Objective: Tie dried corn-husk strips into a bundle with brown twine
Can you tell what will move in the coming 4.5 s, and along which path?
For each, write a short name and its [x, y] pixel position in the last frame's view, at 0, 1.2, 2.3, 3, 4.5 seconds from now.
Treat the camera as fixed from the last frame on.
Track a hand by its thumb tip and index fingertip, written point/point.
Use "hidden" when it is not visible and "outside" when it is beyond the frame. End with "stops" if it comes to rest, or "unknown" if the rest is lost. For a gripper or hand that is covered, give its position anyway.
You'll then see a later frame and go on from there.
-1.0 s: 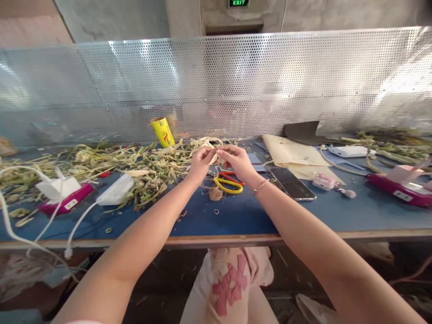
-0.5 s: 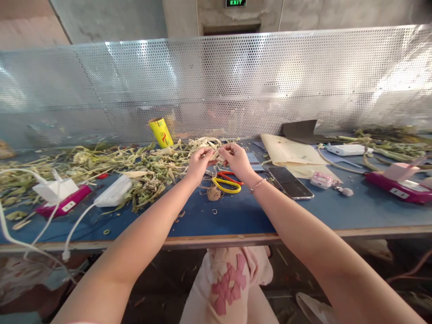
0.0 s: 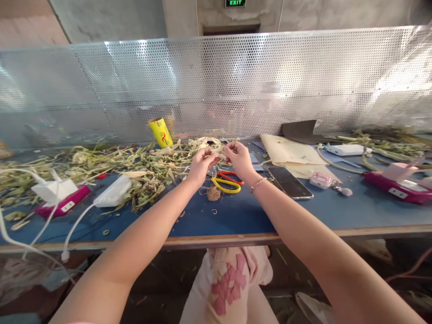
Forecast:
right hand: [223, 147]/[226, 150] [218, 155]/[216, 152] [228, 143]/[223, 146] [219, 149]/[219, 150] [220, 147]/[220, 148]

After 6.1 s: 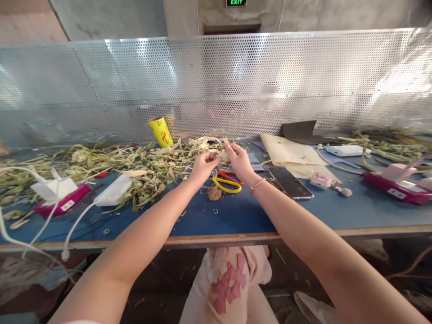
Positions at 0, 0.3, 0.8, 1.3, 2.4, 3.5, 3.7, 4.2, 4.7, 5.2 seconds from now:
left hand: [223, 158]/[219, 156] [227, 158]/[221, 156] [227, 159]/[222, 157] [229, 162]/[224, 158] [215, 147]/[211, 153] [216, 145]/[208, 151] [215, 144]/[208, 150] [216, 147]/[213, 152] [211, 145]/[209, 155] [213, 145]/[216, 148]
right hand: [225, 143]/[222, 151] [227, 144]/[225, 154] [230, 144]/[227, 152] [237, 139]/[232, 146] [223, 148]/[220, 153] [227, 142]/[222, 147] [224, 143]/[221, 149] [221, 149]/[227, 158] [220, 150]/[222, 157] [219, 149]/[221, 155]

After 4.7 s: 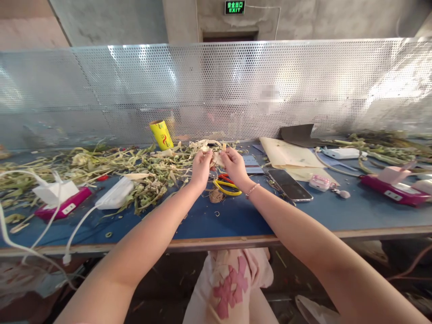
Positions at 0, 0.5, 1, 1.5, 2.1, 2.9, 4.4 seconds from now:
left hand: [213, 148]/[211, 158] [214, 148]/[217, 151] [211, 148]/[209, 158] [210, 148]/[209, 150] [203, 150]/[202, 152] [205, 150]/[201, 151] [200, 148]/[197, 152]
right hand: [221, 153]/[223, 160] [221, 152]/[222, 158] [216, 157]/[217, 161] [220, 153]/[223, 159] [215, 158]/[214, 161] [215, 156]/[216, 161] [218, 153]/[221, 161]

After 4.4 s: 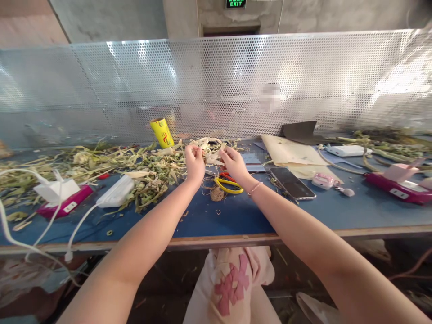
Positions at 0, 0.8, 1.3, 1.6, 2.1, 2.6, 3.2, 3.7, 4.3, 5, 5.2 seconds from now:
left hand: [201, 145]/[198, 150] [212, 150]/[203, 151] [202, 147]/[195, 147] [209, 146]/[202, 145] [202, 144]/[195, 148] [207, 147]/[196, 151] [209, 147]/[198, 150] [203, 147]/[195, 151] [214, 146]/[202, 150] stops

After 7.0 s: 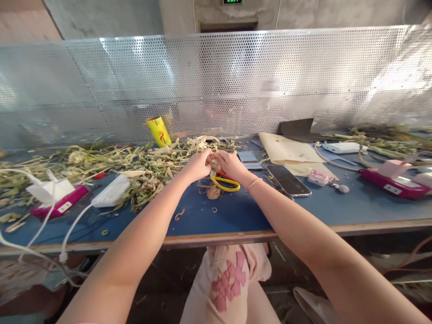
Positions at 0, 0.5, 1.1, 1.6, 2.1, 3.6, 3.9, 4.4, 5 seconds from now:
left hand: [210, 168]/[213, 160] [215, 163]/[211, 155] [217, 162]/[210, 156] [217, 161]/[209, 156] [219, 162]/[217, 158] [214, 167]/[218, 158] stops
right hand: [215, 155]/[217, 163] [219, 150]/[224, 158] [218, 150]/[224, 159] [217, 151]/[224, 160] [221, 149]/[225, 158] [216, 154]/[222, 160] [218, 153]/[223, 160] [217, 152]/[222, 160] [219, 149]/[224, 156]

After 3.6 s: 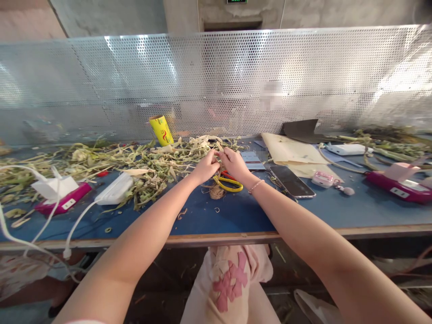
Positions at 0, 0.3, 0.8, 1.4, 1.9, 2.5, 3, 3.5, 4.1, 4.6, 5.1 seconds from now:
left hand: [217, 166]/[221, 158] [219, 165]/[221, 157] [220, 164]/[217, 157] [217, 164]/[217, 159] [220, 160]/[216, 159] [217, 156]/[212, 157] [213, 155]/[209, 155] stops
right hand: [220, 153]/[225, 160] [221, 153]/[226, 160] [221, 152]/[226, 159] [223, 149]/[227, 156] [224, 147]/[229, 154] [231, 145]/[232, 149] [215, 160]/[220, 163] [217, 158]/[223, 163] [218, 160]/[216, 162] stops

